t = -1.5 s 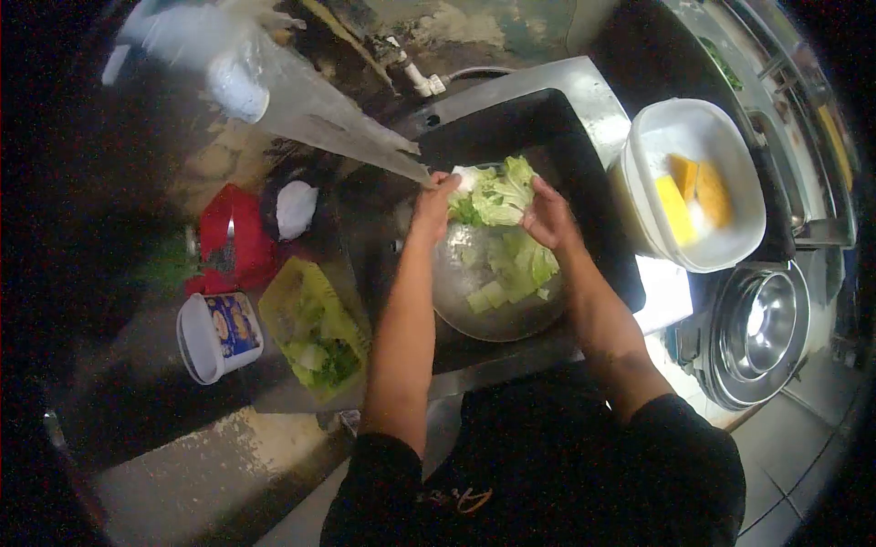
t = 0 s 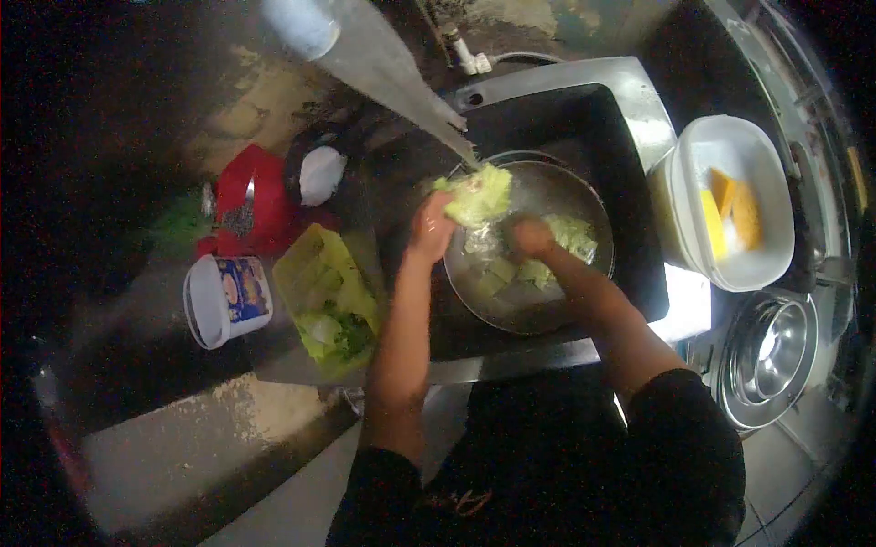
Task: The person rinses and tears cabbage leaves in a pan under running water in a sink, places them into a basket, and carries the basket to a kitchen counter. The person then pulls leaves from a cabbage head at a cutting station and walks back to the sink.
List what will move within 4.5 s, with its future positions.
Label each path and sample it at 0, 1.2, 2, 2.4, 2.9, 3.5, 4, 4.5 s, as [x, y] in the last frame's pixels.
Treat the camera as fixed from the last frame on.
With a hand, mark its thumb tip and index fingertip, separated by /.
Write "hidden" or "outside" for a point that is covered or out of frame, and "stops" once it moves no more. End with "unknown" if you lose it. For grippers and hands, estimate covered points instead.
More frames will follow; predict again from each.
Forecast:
bunch of cut cabbage leaves: [476, 196] [514, 184] [469, 185] [518, 193] [366, 253] [328, 301] stops
bunch of cut cabbage leaves: [558, 249] [558, 249] [558, 249] [558, 249] [527, 247] [471, 191] [469, 205] [470, 218]
left hand: [445, 202]/[452, 189] [489, 195]/[499, 188] [456, 190]/[470, 180] [510, 164]/[513, 159] [364, 252]/[348, 236] [417, 267]/[402, 254] [535, 286]/[533, 267] [513, 247]/[513, 239]
right hand: [516, 238]/[513, 227] [527, 178]/[511, 178] [473, 184]/[458, 174] [544, 183]/[541, 162] [517, 230]/[509, 216] [480, 180]/[469, 168] [476, 199]/[471, 188] [457, 191]/[456, 180]

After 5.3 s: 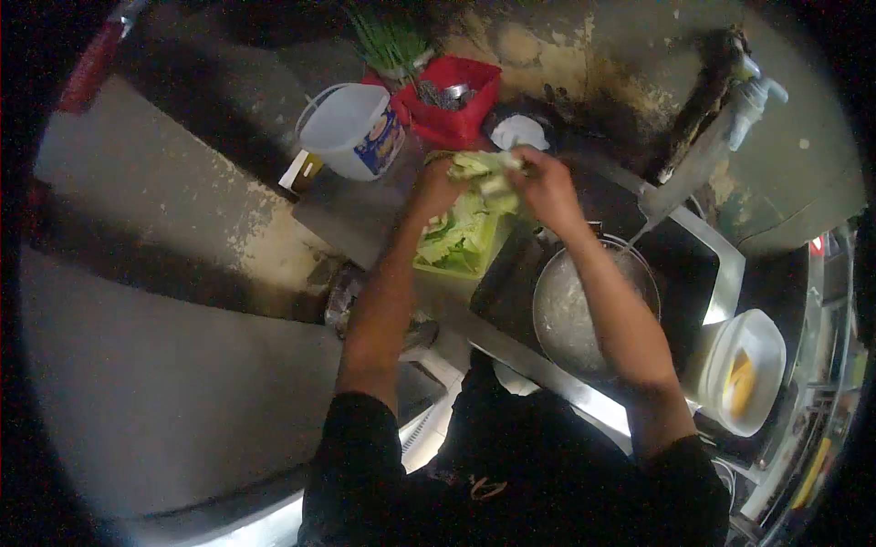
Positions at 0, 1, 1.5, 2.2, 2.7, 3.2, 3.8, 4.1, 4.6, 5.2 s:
yellow-green plastic basket: [461, 228] [461, 228] [458, 214] [467, 221] [501, 264] [605, 361] outside outside outside [763, 513]
bunch of cut cabbage leaves: [486, 178] [442, 206] [442, 206] hidden hidden hidden hidden hidden hidden hidden
left hand: [465, 183]/[455, 166] [444, 235]/[444, 223] [422, 187]/[413, 176] [422, 230]/[423, 230] [447, 260]/[447, 254] [558, 356]/[551, 354] outside outside outside [728, 546]/[740, 533]
right hand: [509, 179]/[508, 162] [777, 92]/[768, 71] [779, 89]/[770, 57] [778, 58]/[779, 53] [756, 80]/[758, 51] [553, 412]/[569, 380] outside outside outside unknown

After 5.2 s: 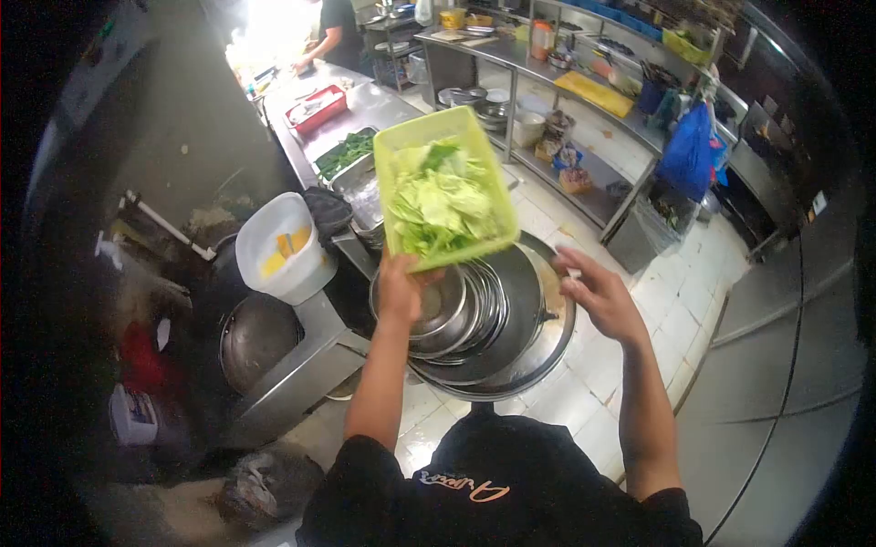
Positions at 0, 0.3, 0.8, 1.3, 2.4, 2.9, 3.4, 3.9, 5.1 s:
yellow-green plastic basket: [445, 189] [383, 194] [374, 185] [374, 185] [374, 185] [374, 185] [374, 185] hidden hidden
left hand: [409, 254]/[412, 234] [365, 225]/[373, 223] [553, 238]/[539, 217] [681, 291]/[675, 273] [752, 209]/[748, 203] [747, 166]/[743, 162] [727, 134]/[720, 130] [691, 95]/[683, 90] [589, 63]/[583, 64]
right hand: [569, 282]/[566, 251] [599, 321]/[596, 314] [644, 403]/[642, 405] [702, 347]/[697, 348] [754, 279]/[751, 282] [750, 249]/[749, 253] [743, 184]/[744, 187] [713, 157]/[712, 158] [612, 63]/[607, 65]

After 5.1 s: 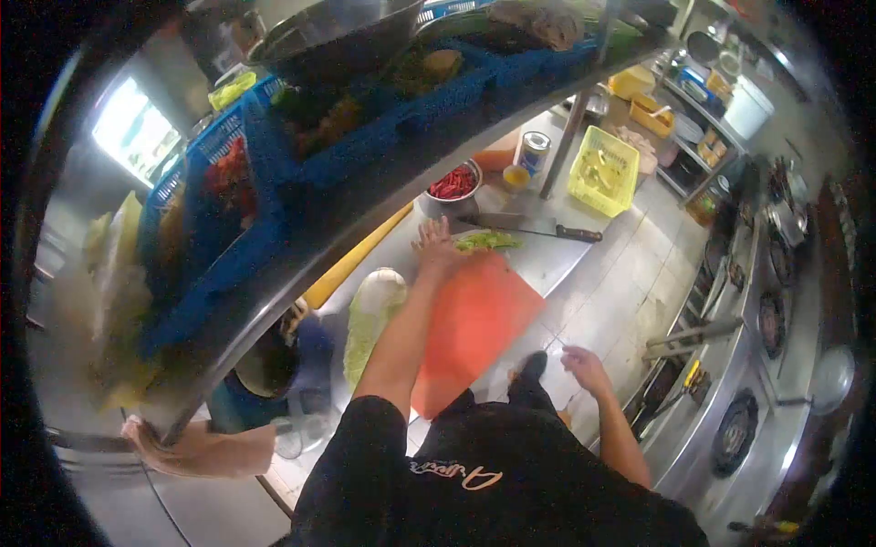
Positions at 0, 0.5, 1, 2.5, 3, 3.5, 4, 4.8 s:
napa cabbage head: [372, 325] [372, 325] [372, 325] [372, 325] [371, 349] [398, 451] outside outside
handful of cabbage scraps: [486, 242] [479, 237] [489, 264] [572, 262] [527, 296] [483, 407] [345, 544] [242, 474]
left hand: [474, 249]/[445, 225] [472, 253]/[458, 247] [496, 284]/[479, 277] [563, 244]/[557, 240] [404, 339]/[365, 327] [421, 452]/[390, 444] outside outside
right hand: [563, 359]/[565, 349] [500, 211]/[493, 206] [497, 243]/[495, 242] [563, 248]/[549, 251] [513, 276]/[507, 282] [468, 385]/[465, 394] [322, 537]/[326, 539] [235, 476]/[241, 471]

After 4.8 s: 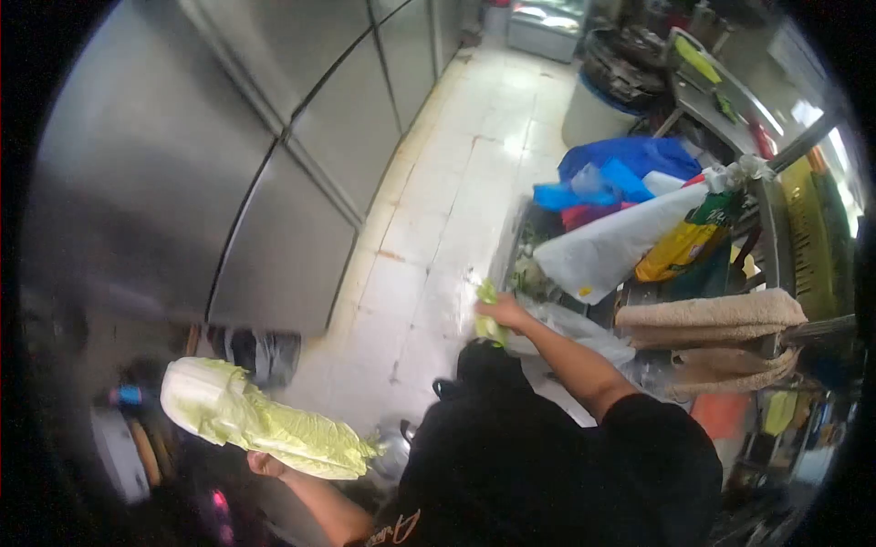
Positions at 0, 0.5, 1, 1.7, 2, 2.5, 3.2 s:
napa cabbage head: [267, 420] [318, 170] [446, 51] [584, 39] [599, 44] [602, 20] [607, 9]
left hand: [256, 452]/[252, 412] [287, 194]/[296, 165] [438, 50]/[441, 40] [434, 87]/[427, 90] [436, 69]/[430, 72] [517, 16]/[515, 17] [572, 9]/[571, 10]
right hand: [478, 308]/[480, 307] [439, 203]/[438, 211] [455, 61]/[450, 61] [590, 38]/[592, 41] [608, 42]/[608, 48] [590, 14]/[598, 25] [609, 1]/[615, 7]

